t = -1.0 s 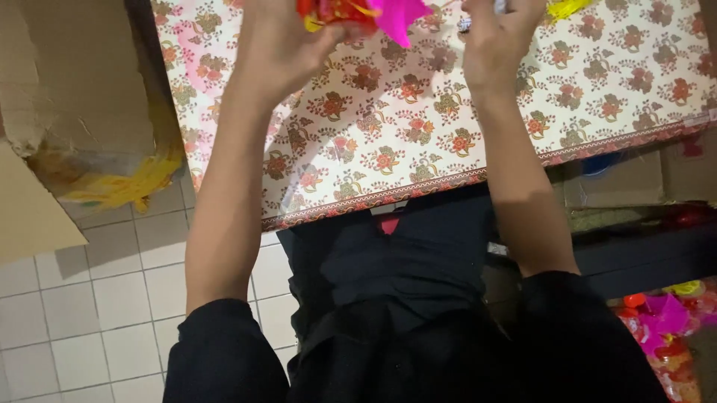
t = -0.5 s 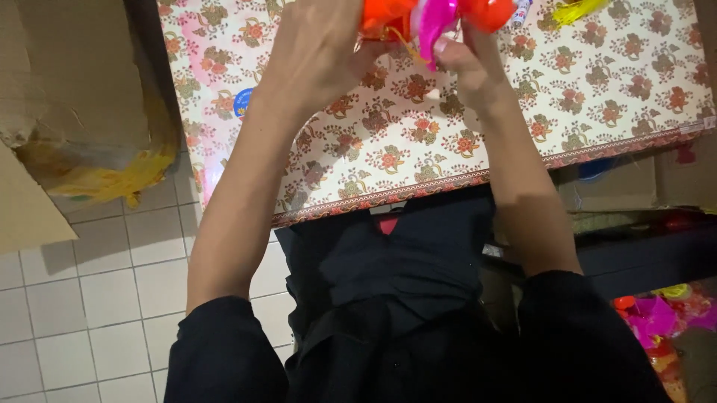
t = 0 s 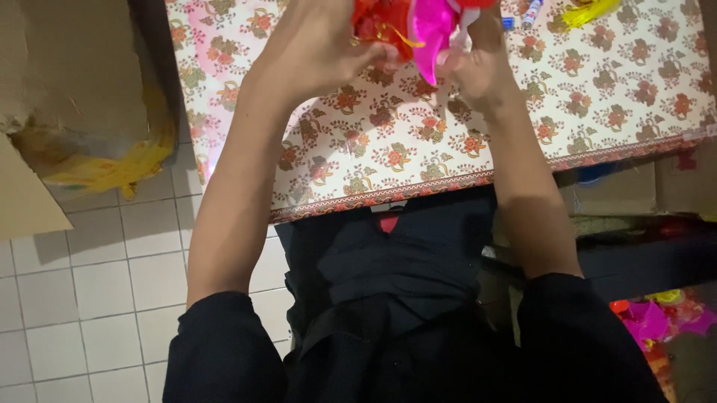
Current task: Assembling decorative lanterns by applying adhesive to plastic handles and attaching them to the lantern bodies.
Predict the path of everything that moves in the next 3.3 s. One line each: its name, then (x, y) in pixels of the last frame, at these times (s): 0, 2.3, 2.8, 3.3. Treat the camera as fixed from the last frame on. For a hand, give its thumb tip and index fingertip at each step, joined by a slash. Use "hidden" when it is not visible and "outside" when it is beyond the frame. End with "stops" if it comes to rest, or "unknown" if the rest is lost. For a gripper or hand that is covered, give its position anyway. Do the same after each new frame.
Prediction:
red lantern with pink roof and yellow fringe: (409, 25) (316, 12) (399, 19) (406, 18)
white cloth: (463, 31) (406, 32) hidden hidden
left hand: (392, 54)/outside outside outside outside
right hand: (436, 49)/outside (411, 26)/outside (442, 20)/outside (440, 35)/(433, 5)

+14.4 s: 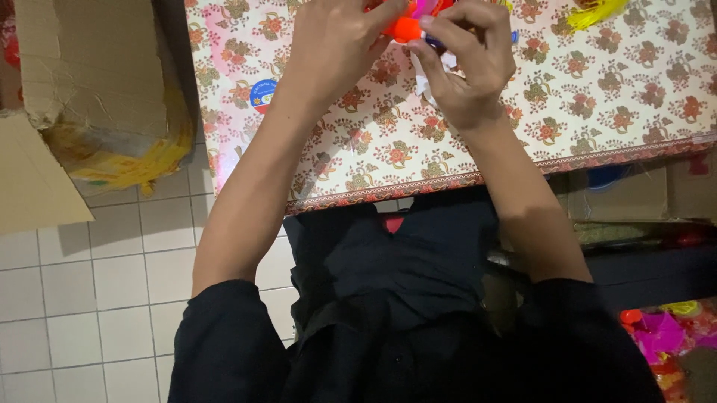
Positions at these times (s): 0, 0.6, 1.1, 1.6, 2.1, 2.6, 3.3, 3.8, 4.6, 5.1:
red lantern with pink roof and yellow fringe: (431, 9) (456, 0) (456, 0) (456, 0) (456, 0) (456, 0) (456, 0) (456, 0) outside outside
orange plastic lantern handle: (401, 29) (391, 16) (369, 7) (364, 0) (368, 7) (379, 5) outside outside outside (364, 10)
blue and white batteries: (514, 37) (514, 37) (514, 37) (507, 45) outside outside outside outside outside hidden
left hand: (386, 15)/(399, 2) (385, 21)/outside (350, 7)/outside (352, 3)/outside (357, 7)/outside (373, 17)/outside (388, 11)/(387, 5) (398, 11)/outside outside/(351, 33) (379, 9)/(354, 34)
right hand: (411, 36)/(426, 20) (448, 14)/(444, 24) (538, 19)/(514, 11) (510, 54)/(515, 28) outside unknown

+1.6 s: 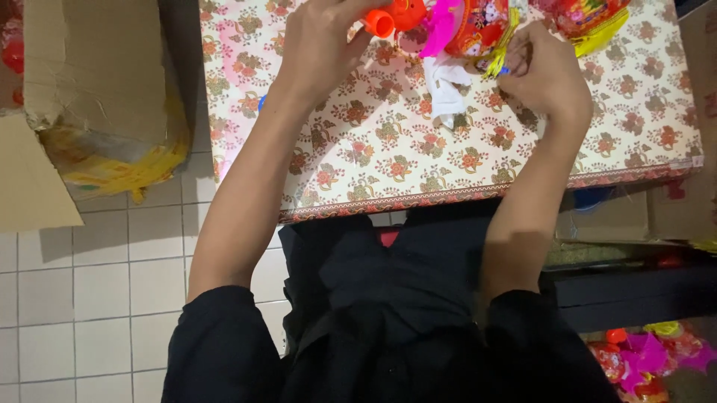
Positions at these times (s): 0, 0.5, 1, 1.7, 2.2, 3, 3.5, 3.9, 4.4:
orange plastic lantern handle: (378, 22) (381, 29) (390, 27) (398, 23) (392, 12) (382, 21) (378, 31) (380, 31) (383, 14)
blue and white batteries: (505, 69) (584, 8) (528, 8) (428, 8) (422, 10) (413, 12) hidden hidden hidden
left hand: (366, 25)/(385, 1) (370, 28)/(389, 8) (384, 38)/(395, 15) (399, 33)/(399, 28) (410, 33)/(413, 22) (392, 18)/(364, 51) (392, 31)/(366, 52) (399, 50)/(384, 14) (381, 25)/outside
right hand: (506, 78)/(511, 55) outside unknown

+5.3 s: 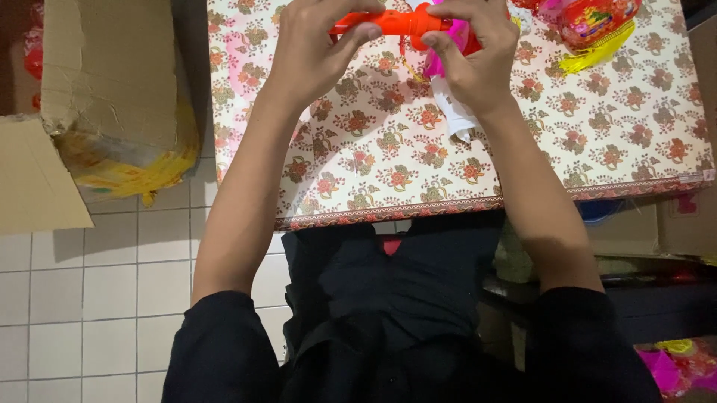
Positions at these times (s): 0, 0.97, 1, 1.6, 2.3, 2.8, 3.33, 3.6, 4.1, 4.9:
red lantern with pink roof and yellow fringe: (459, 37) (455, 38) (455, 38) (458, 39) (462, 39) (474, 43) (482, 29) stops
orange plastic lantern handle: (379, 23) (382, 33) (382, 33) (391, 33) (397, 34) (407, 43) (407, 65) (404, 84) (410, 117) (414, 122)
left hand: (383, 23)/(381, 11) (384, 31)/(384, 40) (383, 29)/(377, 47) (377, 23)/(381, 33) (385, 28)/(378, 50) (407, 53)/(407, 45) (406, 73)/(396, 59) (417, 99)/(393, 83) (410, 118)/(398, 107) (404, 117)/(393, 116)
right hand: (422, 30)/(432, 12) (422, 29)/(432, 12) (422, 29)/(432, 13) (424, 31)/(433, 14) (421, 31)/(431, 18) (442, 43)/(454, 34) (439, 66)/(448, 55) (429, 93)/(438, 77) (438, 123)/(445, 116) (436, 126)/(444, 116)

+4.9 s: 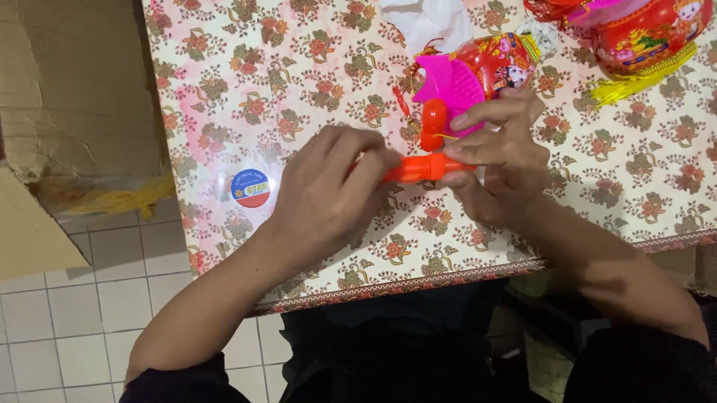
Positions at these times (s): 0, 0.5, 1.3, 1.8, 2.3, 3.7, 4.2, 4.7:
red lantern with pink roof and yellow fringe: (482, 71) (482, 71) (461, 64) (443, 84) (451, 84) (470, 87) stops
orange plastic lantern handle: (412, 169) (418, 173) (344, 71) (351, 79) stops
left hand: (399, 162)/(383, 161) (402, 170)/(404, 154) (337, 92)/(358, 87) (342, 102)/(365, 101) (341, 107)/(365, 109) (345, 104)/(362, 113) (341, 109)/(356, 122) (338, 102)/(353, 122)
right hand: (443, 172)/(453, 159) (450, 165)/(458, 163) (464, 97)/(480, 25) (482, 70)/(460, 41) (490, 89)/(465, 48) (542, 61)/(489, 32) (535, 62)/(489, 24) (546, 62)/(490, 30)

